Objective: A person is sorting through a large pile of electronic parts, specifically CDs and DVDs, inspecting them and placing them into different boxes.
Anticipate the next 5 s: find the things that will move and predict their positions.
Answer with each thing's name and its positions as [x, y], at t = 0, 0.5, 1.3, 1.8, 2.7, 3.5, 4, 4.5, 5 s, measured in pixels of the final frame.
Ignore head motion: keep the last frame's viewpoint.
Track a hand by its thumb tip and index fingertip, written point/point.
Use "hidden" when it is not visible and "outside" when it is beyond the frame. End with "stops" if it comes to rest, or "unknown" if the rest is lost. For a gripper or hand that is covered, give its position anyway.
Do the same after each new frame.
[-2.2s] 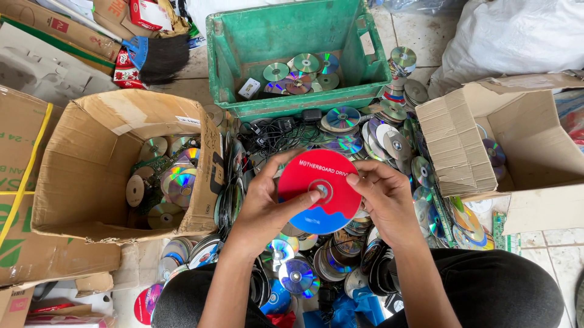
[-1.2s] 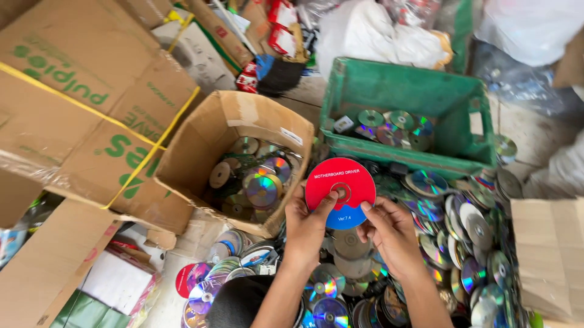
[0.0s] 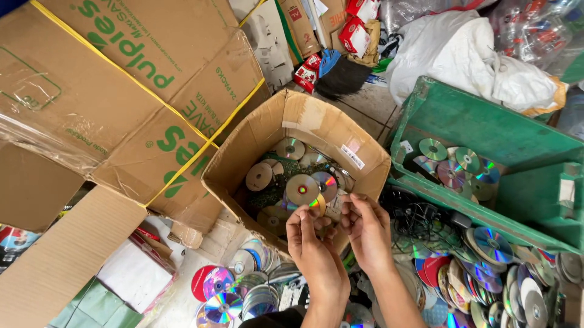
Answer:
white MAX-PRO DVD: [493, 244] [493, 244] [493, 244] [493, 244] [493, 244] [493, 244] [493, 244] [494, 248] [481, 259]
left hand: [303, 214]/[307, 211] [411, 246]/[405, 240] outside outside outside [474, 327]/[475, 324] [469, 300]/[469, 300] [466, 299]/[465, 300] [484, 280]/[479, 271]
right hand: [354, 198]/[344, 199] [443, 269]/[433, 268] outside outside outside [498, 268]/[496, 266] [500, 248]/[514, 260] [485, 252]/[512, 262] [490, 267]/[502, 268]

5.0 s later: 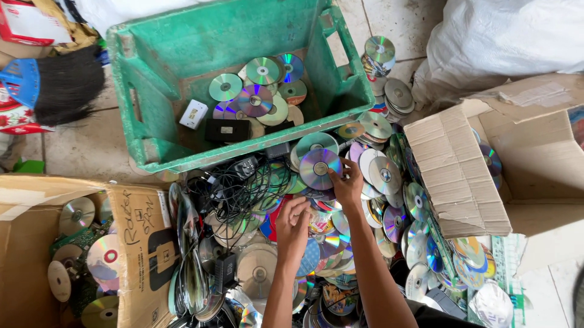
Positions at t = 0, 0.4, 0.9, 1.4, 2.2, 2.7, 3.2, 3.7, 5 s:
white MAX-PRO DVD: [320, 169] [325, 174] [310, 242] outside outside outside outside outside [279, 217]
left hand: [308, 210]/[305, 199] [313, 207]/[306, 193] [301, 256]/[305, 247] outside outside outside outside outside [283, 267]/[239, 211]
right hand: [332, 169]/[343, 158] [342, 169]/[343, 159] [332, 212]/[325, 205] outside outside outside outside outside [316, 245]/[317, 207]

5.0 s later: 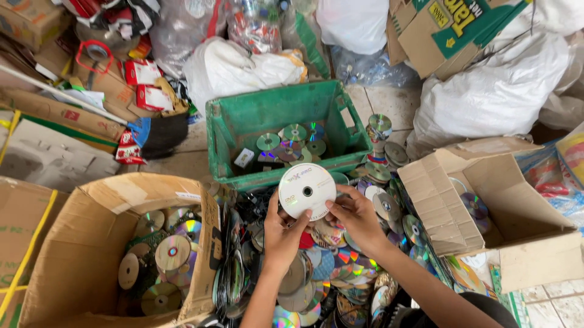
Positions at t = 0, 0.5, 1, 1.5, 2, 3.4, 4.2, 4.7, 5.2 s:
white MAX-PRO DVD: [308, 191] [302, 171] [291, 146] [289, 157] stops
left hand: [309, 212]/[285, 186] [299, 181]/[282, 175] [287, 151]/[279, 150] [286, 149]/[292, 149] [301, 165]/[302, 166] [301, 279]/[305, 269] [321, 288]/[318, 283] [326, 297]/[324, 286] [311, 284]/[309, 267]
right hand: [328, 205]/[329, 189] [319, 175]/[319, 173] [304, 143]/[305, 147] [305, 144]/[304, 148] [308, 156]/[311, 169] [327, 262]/[328, 270] [308, 236]/[306, 231] [295, 249]/[306, 222] [298, 251]/[308, 223]

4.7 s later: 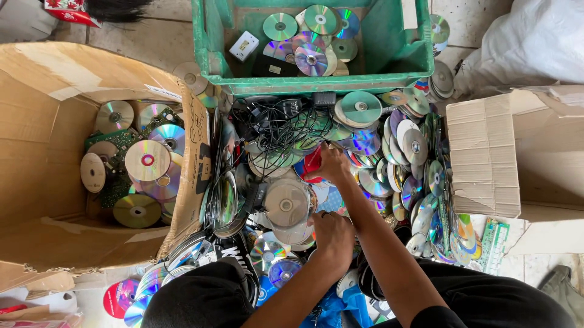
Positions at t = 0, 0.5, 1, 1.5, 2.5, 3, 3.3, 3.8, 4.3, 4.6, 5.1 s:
red and blue motherboard driver disc: [312, 164] [315, 166] [303, 171] [353, 176] outside outside outside outside outside [441, 321] [418, 293]
left hand: [336, 242]/[335, 229] [321, 225]/[321, 206] [312, 190]/[304, 175] [346, 177]/[327, 141] outside/[427, 248] outside/[420, 267] outside/[411, 268] outside/[408, 267] outside/[407, 259] outside/[393, 248] [354, 263]/[399, 278]
right hand: [304, 180]/[321, 149] [307, 182]/[324, 151] [304, 164]/[315, 165] [374, 150]/[378, 158] outside/[439, 222] outside/[452, 246] outside/[439, 246] outside/[432, 248] outside/[441, 243] [440, 318]/[437, 237] [453, 271]/[446, 273]

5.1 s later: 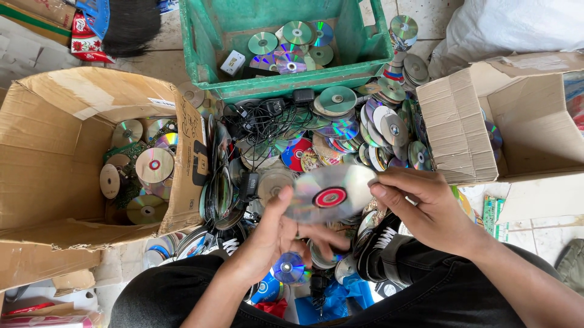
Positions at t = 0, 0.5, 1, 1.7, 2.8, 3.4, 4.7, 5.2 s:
red and blue motherboard driver disc: [330, 196] [329, 189] [328, 187] [274, 143] [153, 162] [170, 171] stops
left hand: [289, 188]/[343, 212] [328, 227]/[303, 158] [328, 227]/[299, 155] [246, 181]/[196, 138] [91, 203]/[75, 201] [123, 185]/[139, 186] [330, 171]/[329, 162] [311, 164]/[301, 154]
right hand: [375, 190]/[374, 196] [384, 194]/[364, 158] [379, 191]/[368, 150] [290, 175]/[288, 129] [116, 167]/[117, 155] [178, 185]/[179, 203] [352, 160]/[346, 157] [331, 177]/[333, 177]

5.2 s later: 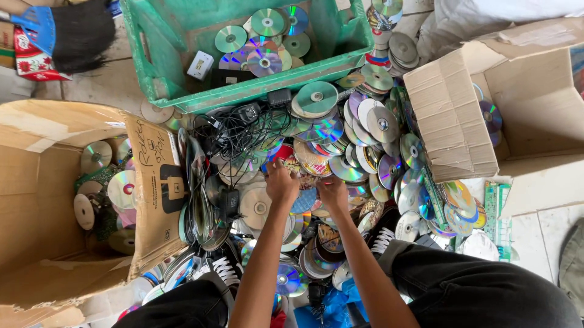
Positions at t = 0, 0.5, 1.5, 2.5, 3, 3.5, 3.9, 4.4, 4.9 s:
Madagascar 2 movie disc: [302, 172] [303, 172] [261, 265] [275, 301] [286, 300] [300, 278] [300, 277] [299, 275] [293, 277]
left hand: [293, 173]/[281, 162] [292, 172]/[285, 163] [250, 298]/[209, 229] outside/[210, 266] outside/[222, 273] outside/[231, 262] outside/[233, 257] outside/[238, 271] outside/[226, 257]
right hand: [316, 184]/[319, 182] [317, 184]/[327, 178] [323, 252]/[312, 222] outside/[336, 247] outside/[341, 234] [347, 307]/[360, 219] [345, 308]/[355, 219] [339, 295]/[352, 213] [340, 310]/[349, 222]

